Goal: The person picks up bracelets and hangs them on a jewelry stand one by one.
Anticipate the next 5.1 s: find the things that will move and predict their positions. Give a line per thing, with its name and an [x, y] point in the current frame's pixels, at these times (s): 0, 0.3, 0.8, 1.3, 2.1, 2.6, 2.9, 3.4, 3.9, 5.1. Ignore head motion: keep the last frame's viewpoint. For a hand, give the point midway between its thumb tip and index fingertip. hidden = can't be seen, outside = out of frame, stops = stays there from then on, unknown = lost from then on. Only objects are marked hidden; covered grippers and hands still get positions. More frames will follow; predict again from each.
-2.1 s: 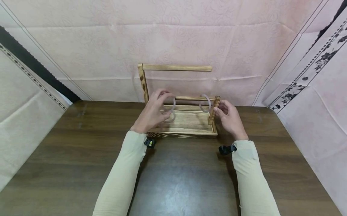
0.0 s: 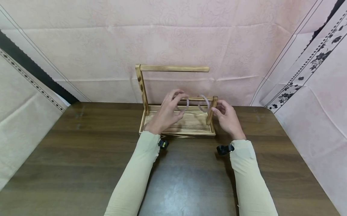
translucent pale pink bangle: [185, 105] [188, 105] [192, 105] [195, 104] [190, 104] stops
left hand: [185, 104] [188, 105] [192, 106] [194, 106] [194, 104] [184, 100] [177, 99] [169, 102] [169, 109] [172, 120]

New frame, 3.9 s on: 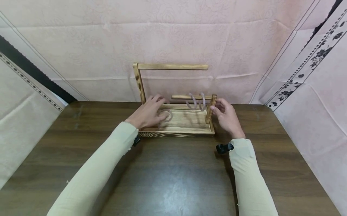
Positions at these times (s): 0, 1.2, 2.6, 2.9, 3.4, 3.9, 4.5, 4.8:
left hand: [168, 108] [171, 119] [169, 122] [169, 121] [170, 121] [170, 121] [172, 119] [173, 118]

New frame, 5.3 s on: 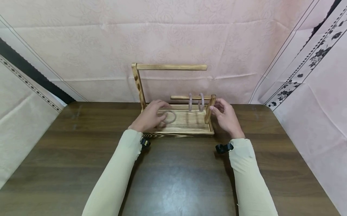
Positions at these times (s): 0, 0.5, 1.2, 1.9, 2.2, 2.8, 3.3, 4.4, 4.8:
left hand: [168, 111] [158, 104] [135, 88] [140, 92] [141, 92] [141, 93] stops
right hand: [209, 105] [209, 105] [210, 104] [213, 95] [211, 97] [195, 105] [184, 114] [168, 119] [164, 122]

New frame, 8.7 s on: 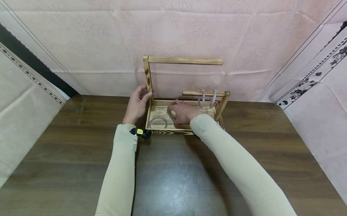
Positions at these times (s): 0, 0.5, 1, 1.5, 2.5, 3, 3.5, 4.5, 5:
right hand: [172, 121] [172, 122] [172, 123] [171, 120] [169, 119] [169, 118] [169, 118] [169, 117] [168, 114]

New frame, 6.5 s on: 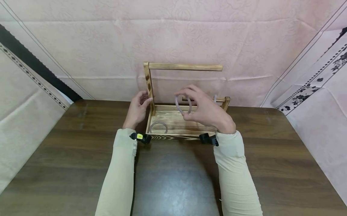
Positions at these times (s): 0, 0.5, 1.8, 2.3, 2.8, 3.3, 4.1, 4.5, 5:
translucent pale pink bangle: [183, 104] [187, 96] [202, 85] [206, 83] [208, 80] [211, 79] [217, 76] stops
right hand: [178, 106] [180, 96] [196, 84] [199, 82] [204, 81] [206, 79] [213, 76] stops

